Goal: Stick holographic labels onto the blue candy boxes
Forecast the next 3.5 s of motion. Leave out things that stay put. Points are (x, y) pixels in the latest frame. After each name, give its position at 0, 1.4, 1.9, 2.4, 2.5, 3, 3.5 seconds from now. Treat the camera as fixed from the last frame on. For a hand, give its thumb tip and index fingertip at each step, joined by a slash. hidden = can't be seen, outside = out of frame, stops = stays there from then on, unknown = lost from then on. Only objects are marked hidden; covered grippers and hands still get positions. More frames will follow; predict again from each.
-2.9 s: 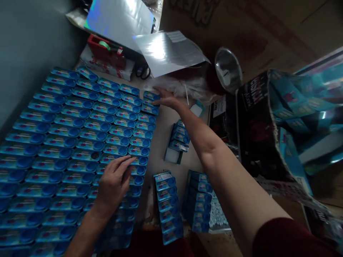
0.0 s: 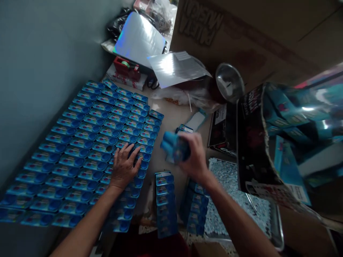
display tray of blue candy boxes: hidden (184, 143) (184, 144) (177, 147) (185, 150) (203, 151) (206, 151)
bunch of blue candy boxes: (174, 148) (180, 152) hidden hidden hidden hidden hidden
left hand: (141, 158)/(141, 148) (180, 160)/(173, 149) (186, 154)/(172, 149) unknown
right hand: (175, 149)/(176, 133) (178, 160)/(182, 141) (188, 124)/(185, 124) (196, 141)/(193, 142) (201, 151)/(201, 153) (205, 167)/(206, 168) (217, 180)/(209, 179)

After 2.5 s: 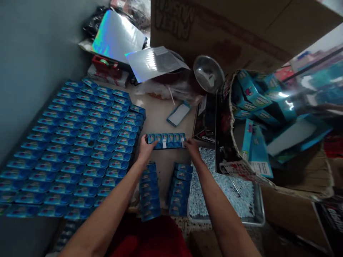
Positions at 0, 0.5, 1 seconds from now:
display tray of blue candy boxes: (166, 141) (184, 141) (186, 139)
left hand: (157, 139)/(148, 133) (186, 121)/(182, 118) (180, 205)/(174, 202)
right hand: (182, 140)/(183, 142) (186, 154)/(187, 156) (195, 165)/(190, 166)

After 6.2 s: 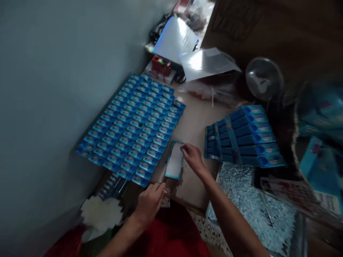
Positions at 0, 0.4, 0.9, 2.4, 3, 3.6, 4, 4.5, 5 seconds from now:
teal display tray: (175, 160) (173, 161) (173, 161) (173, 167) (171, 171) (171, 169) (169, 163) (169, 163) (171, 174)
bunch of blue candy boxes: (143, 176) (143, 176) (143, 176) (176, 156) (174, 154) (177, 157) stops
bunch of blue candy boxes: hidden hidden (154, 156) (154, 156) (154, 156) (154, 156) (154, 156) (155, 156) (167, 183)
left hand: (161, 191)/(166, 184) (124, 180)/(131, 174) (134, 180)/(142, 172) (168, 169)/(168, 163) (163, 172)/(165, 167) (165, 175)/(164, 169) (142, 166)/(151, 166) (142, 164)/(150, 161) (156, 186)/(158, 182)
right hand: (181, 150)/(180, 151) (134, 189)/(141, 170) (144, 180)/(145, 168) (179, 167)/(181, 148) (177, 164)/(182, 144) (169, 164)/(173, 146) (154, 164)/(151, 152) (149, 163)/(147, 145) (165, 197)/(162, 184)

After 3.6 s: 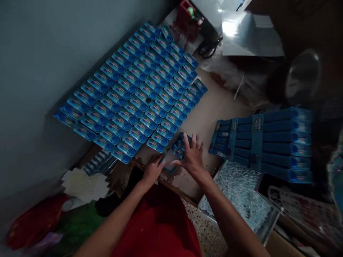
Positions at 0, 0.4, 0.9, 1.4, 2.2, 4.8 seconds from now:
teal display tray: (174, 157) (178, 151) (178, 151) (177, 163) (178, 153) outside
bunch of blue candy boxes: (160, 139) (160, 139) (160, 140) (171, 172) (173, 163) hidden
left hand: (165, 162)/(164, 154) (144, 149)/(152, 150) (143, 146)/(151, 144) (158, 174)/(158, 168) (163, 172)/(163, 162) outside
right hand: (175, 152)/(184, 134) (156, 148)/(156, 135) (151, 146)/(153, 125) (166, 186)/(167, 174) (164, 171)/(168, 156) outside

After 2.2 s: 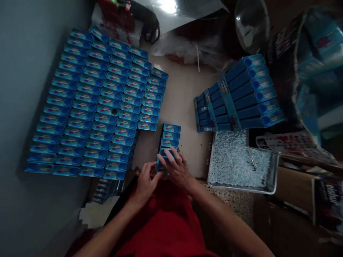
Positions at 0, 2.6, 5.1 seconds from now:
teal display tray: (168, 148) (290, 73) (290, 73)
left hand: (161, 171)/(158, 162) outside unknown
right hand: (162, 170)/(159, 155) outside/(340, 120) (160, 124)/(163, 107)

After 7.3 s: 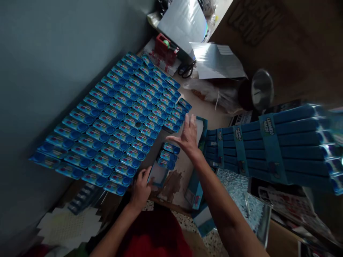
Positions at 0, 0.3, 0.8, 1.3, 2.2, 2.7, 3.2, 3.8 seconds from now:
teal display tray: (161, 168) (162, 169) (162, 169) (163, 173) (168, 166) (178, 166) stops
teal display tray: (200, 131) (200, 131) (200, 131) (200, 131) (200, 131) (200, 133) (196, 133) (190, 133)
bunch of blue candy boxes: (175, 120) (173, 125) (178, 127) (161, 187) (163, 177) hidden hidden hidden
bunch of blue candy boxes: (183, 106) (183, 106) (183, 106) (183, 106) (183, 106) (183, 106) (191, 113) (199, 120)
left hand: (150, 177)/(151, 167) (147, 187)/(149, 176) (147, 184)/(146, 177) (145, 187)/(145, 175) (151, 183)/(155, 168) (181, 152)/(182, 143) (180, 147)/(178, 144) (180, 134)/(180, 129)
right hand: (166, 136)/(183, 116) (167, 132)/(173, 117) (175, 138)/(188, 117) (160, 196)/(159, 181) (153, 186)/(156, 166) (192, 143)/(194, 141) unknown

